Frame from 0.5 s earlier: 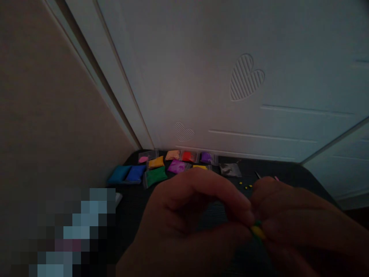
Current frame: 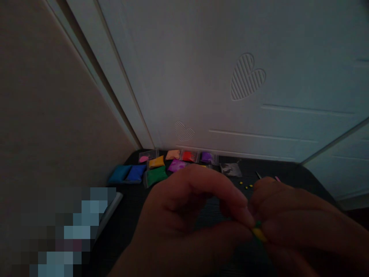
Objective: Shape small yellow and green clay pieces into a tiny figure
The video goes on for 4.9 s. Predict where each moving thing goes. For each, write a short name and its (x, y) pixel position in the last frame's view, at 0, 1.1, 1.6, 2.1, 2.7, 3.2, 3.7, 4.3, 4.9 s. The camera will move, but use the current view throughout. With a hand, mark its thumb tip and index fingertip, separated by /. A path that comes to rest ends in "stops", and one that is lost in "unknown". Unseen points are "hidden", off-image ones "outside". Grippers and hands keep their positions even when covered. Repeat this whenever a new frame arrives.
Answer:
tiny yellow and green clay figure: hidden (263, 216) (266, 193) (252, 192) (248, 190) (245, 189) (242, 182) (247, 187) (255, 187)
left hand: (252, 237)/(251, 210) (249, 212)/(240, 185) (257, 204)/(255, 186) (251, 198)/(252, 186) (247, 195)/(252, 185) (247, 194)/(243, 189) (240, 184)/(244, 182) (244, 188)/(242, 184) (243, 198)/(253, 185)

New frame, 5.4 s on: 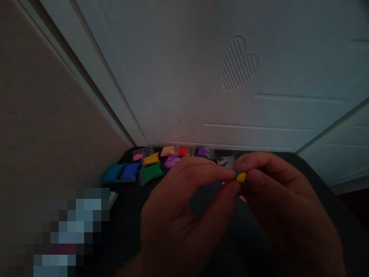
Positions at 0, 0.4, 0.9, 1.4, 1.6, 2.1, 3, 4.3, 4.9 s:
tiny yellow and green clay figure: (240, 177) (237, 175) (236, 174) (234, 172) (231, 169) (232, 170) (217, 156) (208, 203) (208, 203)
left hand: (228, 191)/(243, 178) (225, 187)/(237, 175) (219, 186)/(231, 175) (222, 177)/(228, 169) (222, 176)/(222, 170) (228, 178)/(224, 170) (215, 159)/(209, 149) (210, 200)/(209, 203) (212, 209)/(213, 215)
right hand: (247, 177)/(244, 170) (238, 189)/(241, 170) (235, 188)/(241, 170) (239, 186)/(239, 169) (236, 183)/(237, 167) (236, 185)/(235, 169) (247, 177)/(247, 173) (235, 209)/(230, 207) (223, 224)/(219, 219)

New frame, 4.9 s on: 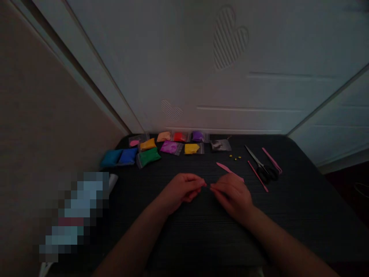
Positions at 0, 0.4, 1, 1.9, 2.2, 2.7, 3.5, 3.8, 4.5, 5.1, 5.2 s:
left hand: (204, 181)/(206, 186) (206, 187)/(206, 192) (208, 190)/(208, 193) (209, 188)/(211, 189) stops

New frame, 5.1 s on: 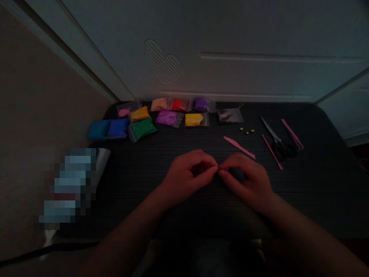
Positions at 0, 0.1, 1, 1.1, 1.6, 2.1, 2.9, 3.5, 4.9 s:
tiny green clay piece: (219, 168) (219, 167) (220, 164) (221, 165) (219, 163) (216, 160) stops
left hand: (215, 171)/(217, 169) (214, 170)/(217, 168) (215, 170)/(217, 168) (216, 171)/(218, 168) (215, 168)/(218, 164) (212, 165)/(213, 161) stops
right hand: (223, 176)/(221, 171) (223, 176)/(221, 170) (224, 172)/(223, 168) (224, 172)/(223, 168) (224, 173)/(221, 166) (225, 178)/(216, 161) stops

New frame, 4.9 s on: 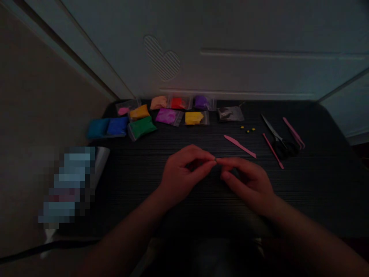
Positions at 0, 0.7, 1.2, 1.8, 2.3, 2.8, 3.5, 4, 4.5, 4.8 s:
tiny green clay piece: (216, 159) (220, 168) (221, 175) (222, 179) hidden hidden hidden hidden (218, 167) (217, 163)
left hand: (212, 165)/(214, 161) (219, 172)/(217, 166) (220, 177)/(216, 170) (220, 183)/(218, 174) (222, 185)/(218, 174) (222, 184)/(218, 173) (223, 184)/(218, 175) (221, 181)/(218, 174) (218, 173)/(215, 170) (212, 167)/(210, 165)
right hand: (225, 176)/(217, 162) (223, 173)/(220, 170) (224, 178)/(220, 176) (224, 182)/(223, 182) (224, 189)/(224, 183) (228, 185)/(229, 183) (224, 178)/(225, 175) (224, 183)/(223, 179) (227, 181)/(221, 171) (226, 183)/(218, 165)

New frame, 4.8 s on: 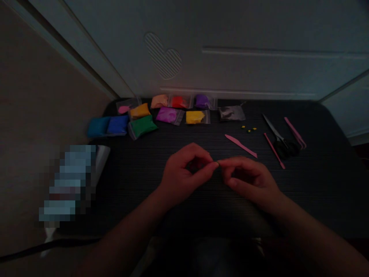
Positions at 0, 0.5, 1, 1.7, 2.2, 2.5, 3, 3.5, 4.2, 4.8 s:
tiny green clay piece: (219, 162) (214, 155) (215, 157) hidden hidden hidden (222, 170) (221, 165) (218, 167) (217, 164)
left hand: (214, 166)/(211, 164) (210, 162)/(212, 158) (212, 162)/(212, 158) (222, 181)/(219, 171) (222, 185)/(219, 174) (223, 181)/(219, 173) (222, 174)/(219, 171) (218, 165)/(218, 166) (219, 166)/(217, 167) (216, 163)/(216, 165)
right hand: (228, 183)/(220, 165) (225, 187)/(216, 159) (226, 186)/(216, 161) (224, 187)/(223, 180) (224, 186)/(224, 183) (225, 186)/(227, 184) (229, 181)/(230, 179) (228, 173)/(223, 169) (226, 175)/(218, 169) (223, 172)/(219, 164)

